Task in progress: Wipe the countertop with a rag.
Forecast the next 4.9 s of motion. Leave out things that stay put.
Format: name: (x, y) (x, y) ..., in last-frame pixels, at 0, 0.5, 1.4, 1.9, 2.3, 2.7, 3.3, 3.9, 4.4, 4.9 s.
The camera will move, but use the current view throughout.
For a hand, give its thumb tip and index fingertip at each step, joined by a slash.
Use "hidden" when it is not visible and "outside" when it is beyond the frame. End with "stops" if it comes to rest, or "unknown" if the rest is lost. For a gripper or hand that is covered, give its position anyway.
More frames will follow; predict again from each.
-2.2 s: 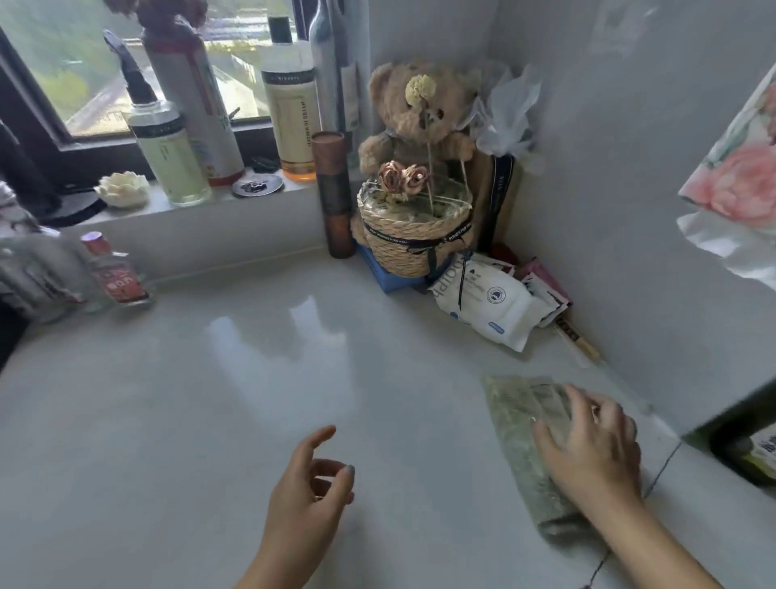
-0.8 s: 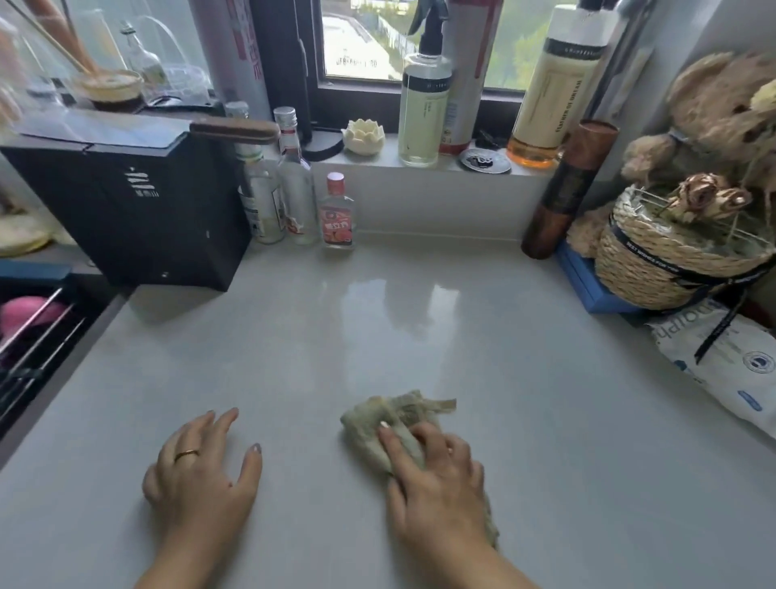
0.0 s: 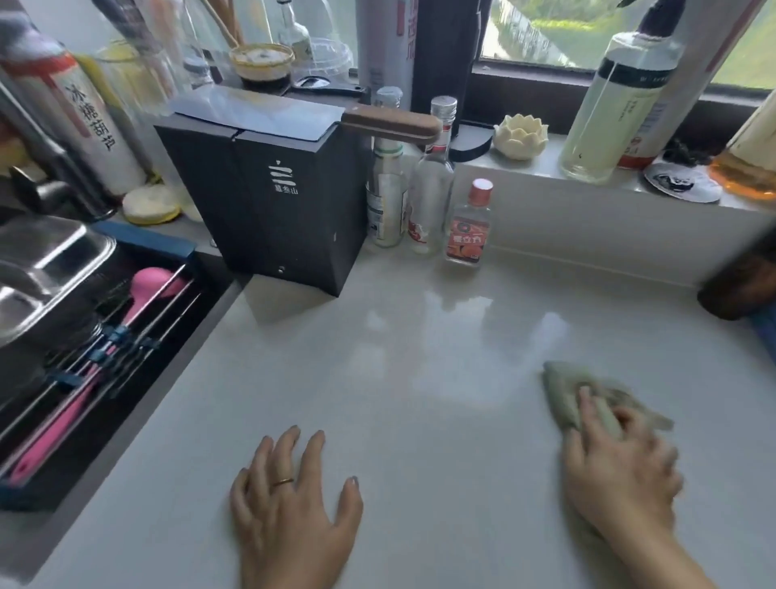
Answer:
green cloth rag: (597, 415) (395, 348) (394, 318) (554, 372) (509, 408) (684, 577) outside outside outside outside
left hand: (353, 490)/(324, 463) (348, 496)/(322, 465) (352, 494)/(322, 458) (344, 482)/(316, 448) (354, 485)/(321, 441) (356, 485)/(320, 437) outside/(504, 489) outside/(525, 555) outside/(239, 574) outside/(51, 562)
right hand: (570, 432)/(579, 389) (378, 371)/(380, 328) (366, 333)/(376, 309) (539, 392)/(539, 361) (492, 441)/(490, 399) outside/(645, 549) outside outside outside outside

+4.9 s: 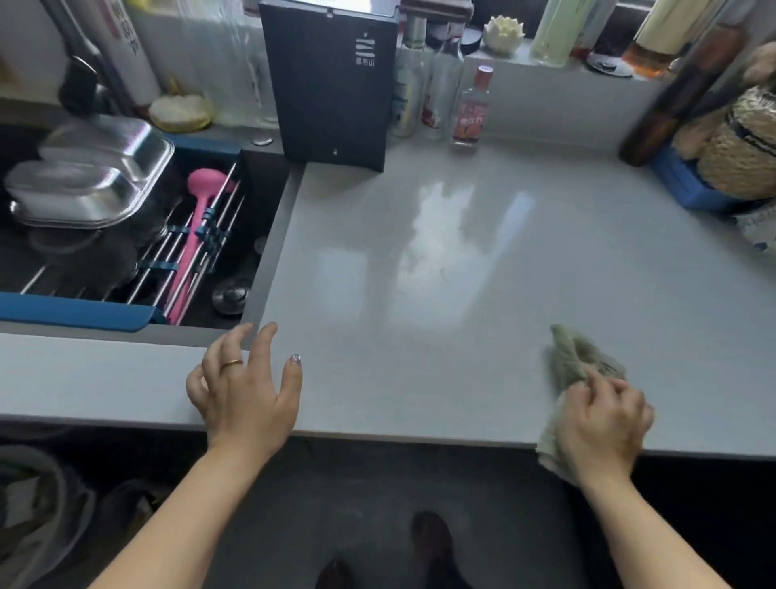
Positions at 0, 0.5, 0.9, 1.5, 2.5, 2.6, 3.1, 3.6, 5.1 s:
green cloth rag: (580, 383) (360, 323) (471, 254) (413, 199) (242, 327) (240, 317) (188, 348) (522, 311) (651, 250)
left hand: (294, 360)/(272, 326) (293, 351)/(276, 327) (326, 326)/(301, 306) (322, 286)/(288, 290) (162, 305)/(166, 297) (154, 305)/(161, 294) (137, 320)/(154, 308) (351, 303)/(339, 285) (455, 226)/(426, 215)
right hand: (580, 384)/(578, 367) (351, 335)/(346, 309) (457, 272)/(454, 256) (394, 206)/(396, 180) (237, 367)/(230, 342) (238, 336)/(238, 318) (174, 358)/(180, 335) (523, 300)/(526, 279) (649, 243)/(653, 221)

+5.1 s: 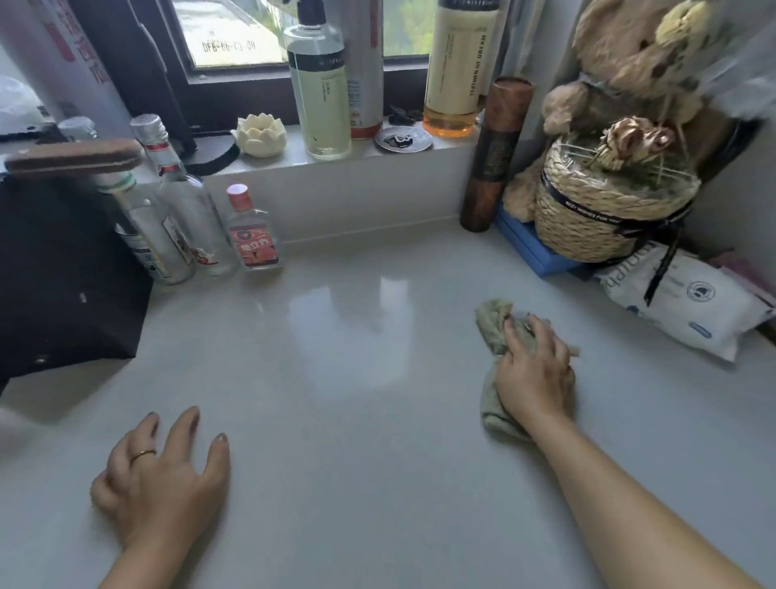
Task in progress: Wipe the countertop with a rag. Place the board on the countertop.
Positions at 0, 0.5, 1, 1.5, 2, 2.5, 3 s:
green cloth rag: (512, 358) (487, 502) (640, 414) (668, 421) stops
left hand: (221, 438)/(197, 412) (381, 463)/(362, 412) (470, 495)/(441, 425) outside/(434, 513) outside unknown
right hand: (506, 352)/(504, 317) (484, 551)/(467, 486) (641, 394)/(628, 357) outside unknown

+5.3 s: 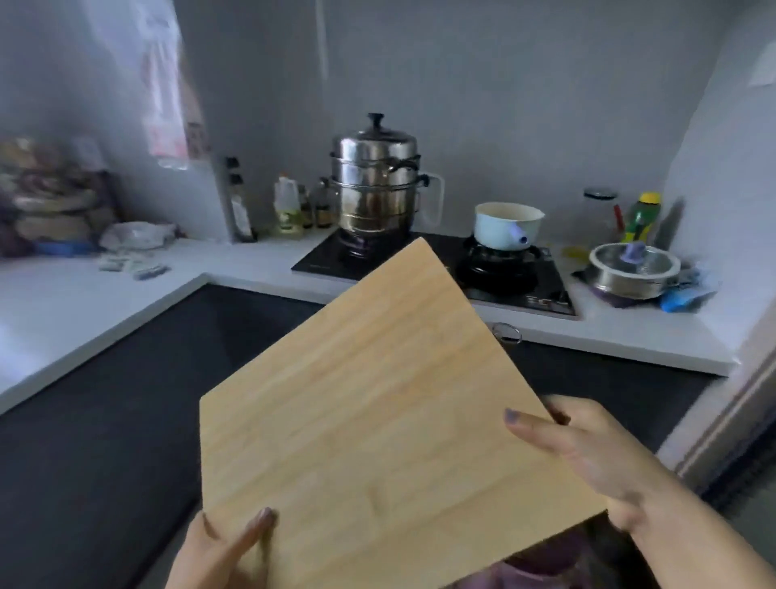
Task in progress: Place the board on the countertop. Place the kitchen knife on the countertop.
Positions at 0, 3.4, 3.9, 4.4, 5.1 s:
cleaver with wooden handle: hidden outside outside outside (53, 260)

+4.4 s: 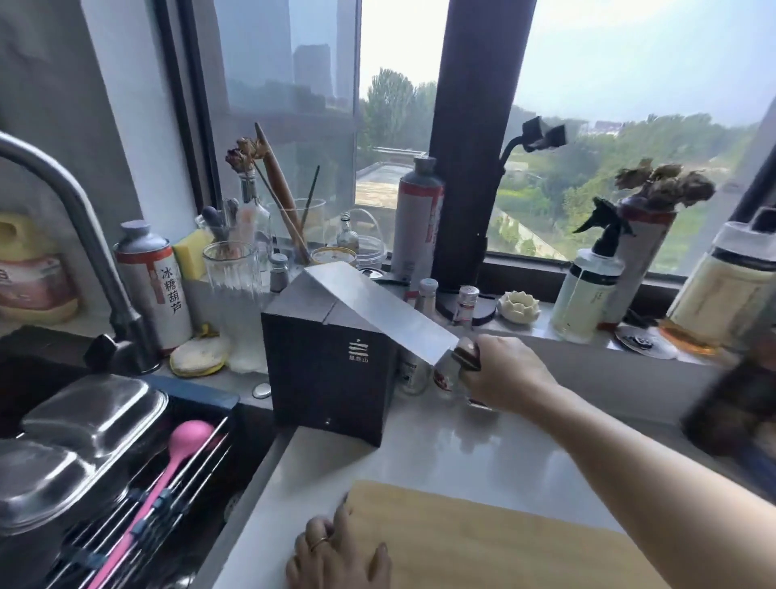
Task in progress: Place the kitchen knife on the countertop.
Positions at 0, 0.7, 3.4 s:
cleaver with wooden handle: (394, 318) outside hidden
left hand: outside/(362, 540) outside outside
right hand: (460, 362)/(478, 366) outside outside

